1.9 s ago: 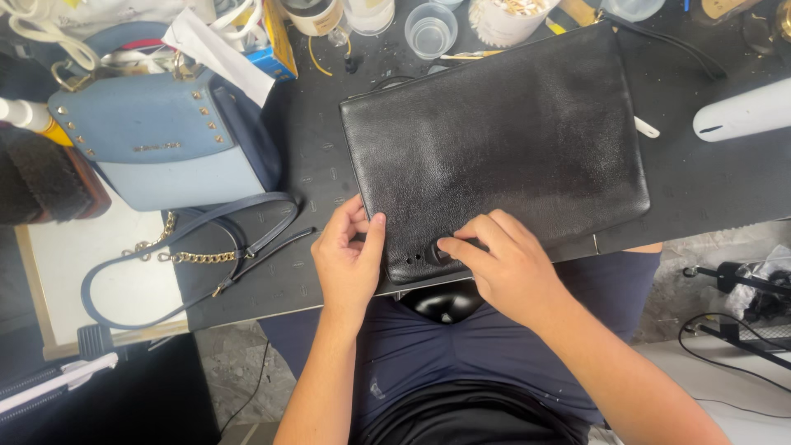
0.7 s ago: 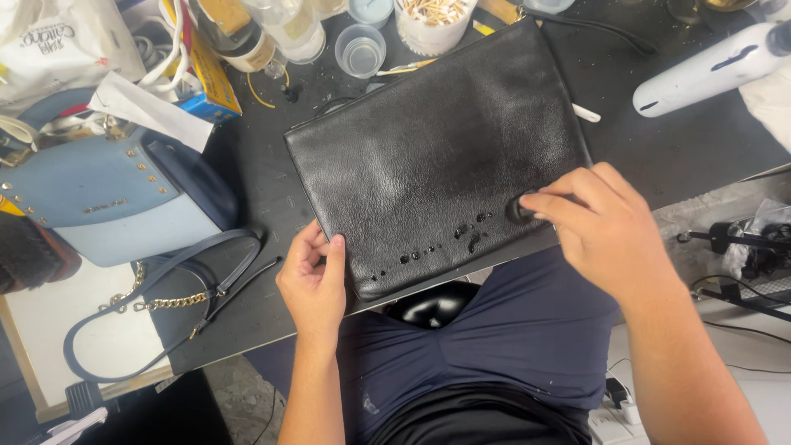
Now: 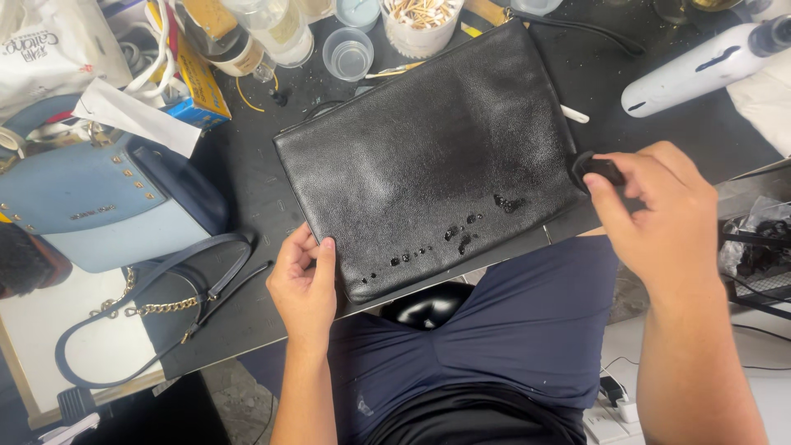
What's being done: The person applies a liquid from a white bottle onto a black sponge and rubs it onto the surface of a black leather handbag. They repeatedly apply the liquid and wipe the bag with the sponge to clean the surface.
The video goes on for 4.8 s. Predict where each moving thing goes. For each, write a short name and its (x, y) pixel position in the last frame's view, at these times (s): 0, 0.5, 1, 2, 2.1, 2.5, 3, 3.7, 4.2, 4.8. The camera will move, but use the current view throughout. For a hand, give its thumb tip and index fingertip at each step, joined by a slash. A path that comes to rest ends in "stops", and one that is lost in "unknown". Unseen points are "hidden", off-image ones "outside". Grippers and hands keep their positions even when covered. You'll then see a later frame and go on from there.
black sponge: (593, 172) (567, 189) (523, 206) (363, 292) (352, 298) (360, 293) (595, 176) (507, 209) (549, 206) (420, 240)
left hand: (327, 240)/(313, 218) (329, 239)/(317, 216) (328, 238)/(315, 218) (328, 241)/(318, 219) (330, 242)/(321, 220) (328, 240)/(320, 218) (315, 217)/(314, 215) stops
right hand: (585, 180)/(596, 166) (569, 192)/(580, 185) (523, 215)/(529, 198) (383, 303)/(364, 294) (383, 303)/(358, 297) (384, 299)/(362, 293) (592, 186)/(609, 189) (506, 219)/(518, 210) (546, 216)/(558, 208) (419, 248)/(428, 238)

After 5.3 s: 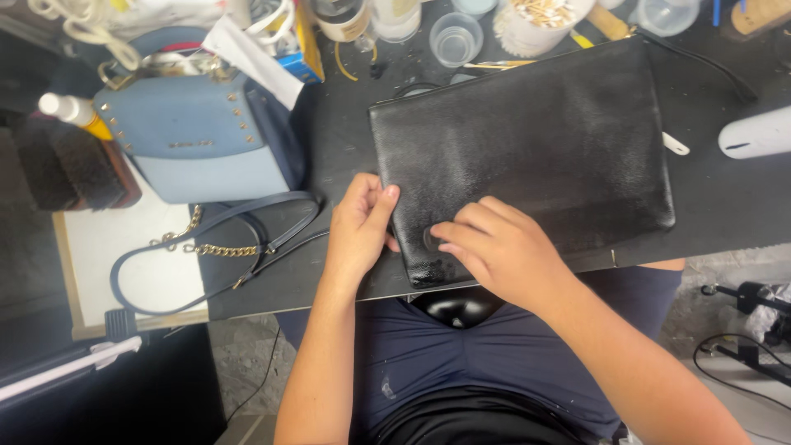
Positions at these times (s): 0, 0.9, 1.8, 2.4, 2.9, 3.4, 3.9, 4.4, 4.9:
black sponge: (433, 237) (413, 271) (416, 269) (443, 262) (597, 214) (422, 241) (530, 204) (504, 252) (529, 250)
right hand: (447, 249)/(442, 234) (439, 279)/(418, 282) (436, 286)/(423, 287) (467, 275)/(447, 275) (602, 226)/(607, 213) (420, 249)/(437, 246) (524, 214)/(542, 217) (498, 263)/(512, 263) (522, 260)/(534, 259)

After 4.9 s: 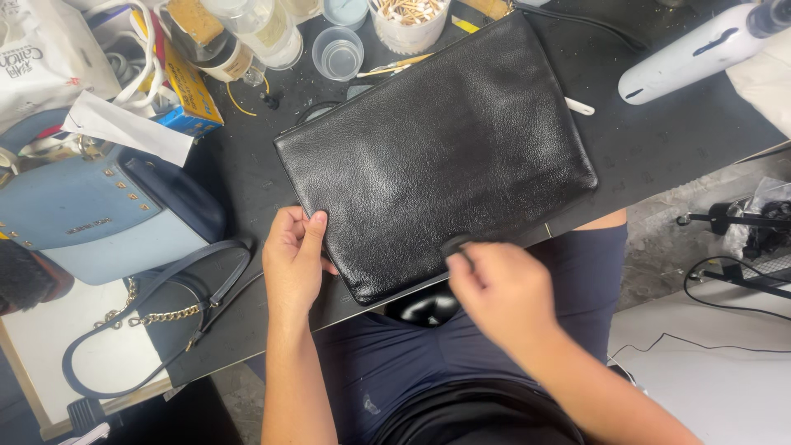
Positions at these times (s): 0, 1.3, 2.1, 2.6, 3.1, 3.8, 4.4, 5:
black sponge: (457, 248) (608, 169) (594, 170) (557, 184) (582, 177) (404, 221) (345, 260) (326, 226)
right hand: (454, 260)/(464, 256) (608, 167)/(615, 168) (595, 175)/(610, 168) (557, 191)/(559, 181) (588, 181)/(589, 167) (403, 230)/(415, 225) (359, 274)/(354, 262) (336, 238)/(335, 222)

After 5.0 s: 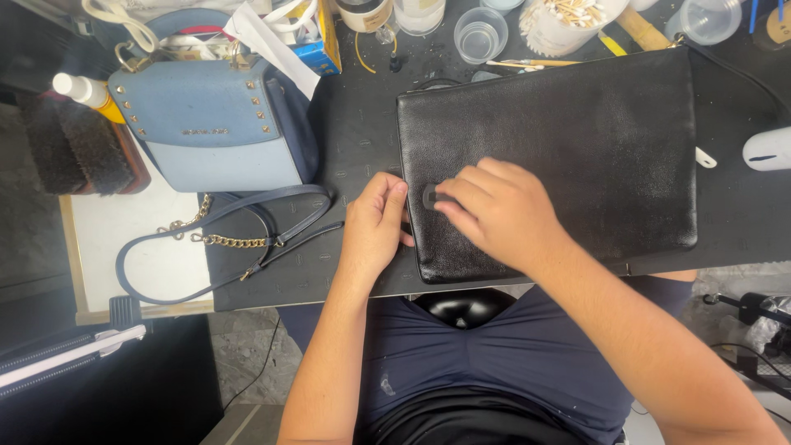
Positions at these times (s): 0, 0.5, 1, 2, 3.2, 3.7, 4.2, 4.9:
black sponge: (434, 197) (508, 202) (559, 216) (463, 262) (729, 237) (541, 259) (599, 243) (594, 197)
right hand: (439, 210)/(445, 195) (505, 217)/(521, 210) (555, 224)/(573, 227) (460, 268)/(483, 278) (727, 240)/(740, 253) (541, 266)/(559, 268) (592, 253)/(606, 256) (589, 200)/(607, 214)

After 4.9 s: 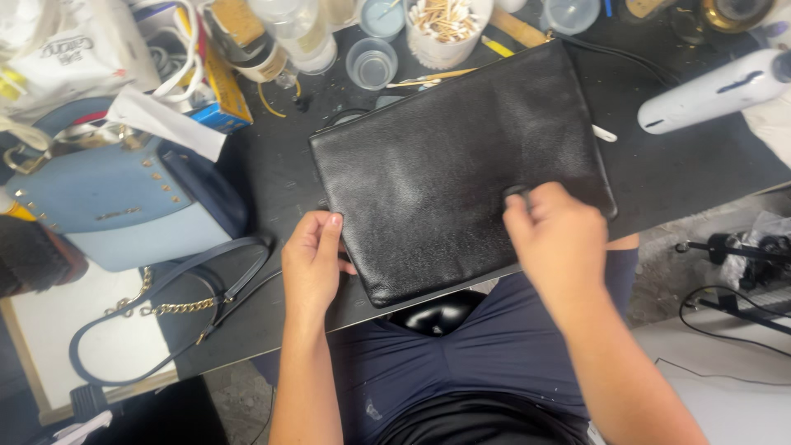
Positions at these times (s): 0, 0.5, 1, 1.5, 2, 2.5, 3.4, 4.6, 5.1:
black sponge: (517, 197) (521, 195) (377, 229) (463, 184) (393, 311) (371, 264) (463, 257) (552, 185) (462, 205)
right hand: (511, 200)/(532, 210) (516, 202)/(540, 211) (375, 237)/(396, 241) (455, 189)/(479, 194) (404, 321)/(402, 306) (381, 286)/(377, 270) (491, 265)/(465, 262) (544, 187)/(568, 193) (460, 213)/(479, 214)

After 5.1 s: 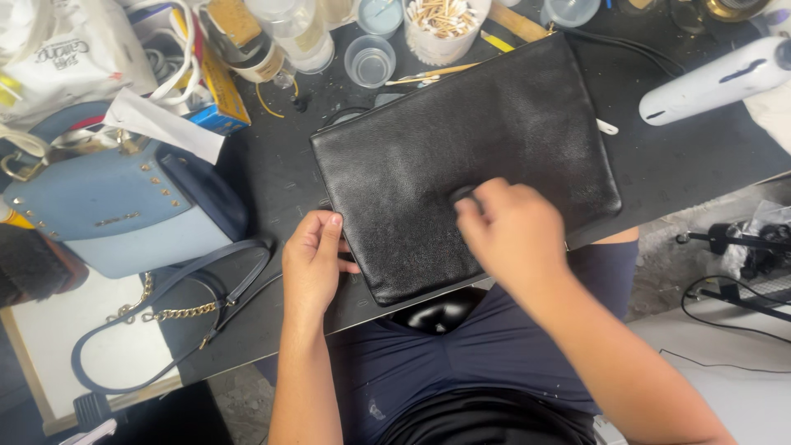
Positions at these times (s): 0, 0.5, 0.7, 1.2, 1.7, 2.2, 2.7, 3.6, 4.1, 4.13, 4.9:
black sponge: (465, 198) (469, 174) (368, 217) (484, 165) (444, 205) (430, 197) (632, 196) (613, 219) (393, 287) (385, 286) (560, 160)
right hand: (463, 206)/(483, 207) (466, 179)/(486, 183) (364, 226)/(382, 227) (478, 168)/(496, 171) (447, 213)/(462, 207) (422, 206)/(439, 206) (626, 199)/(650, 205) (605, 218)/(626, 226) (388, 294)/(409, 294) (380, 298)/(401, 297) (564, 161)/(561, 159)

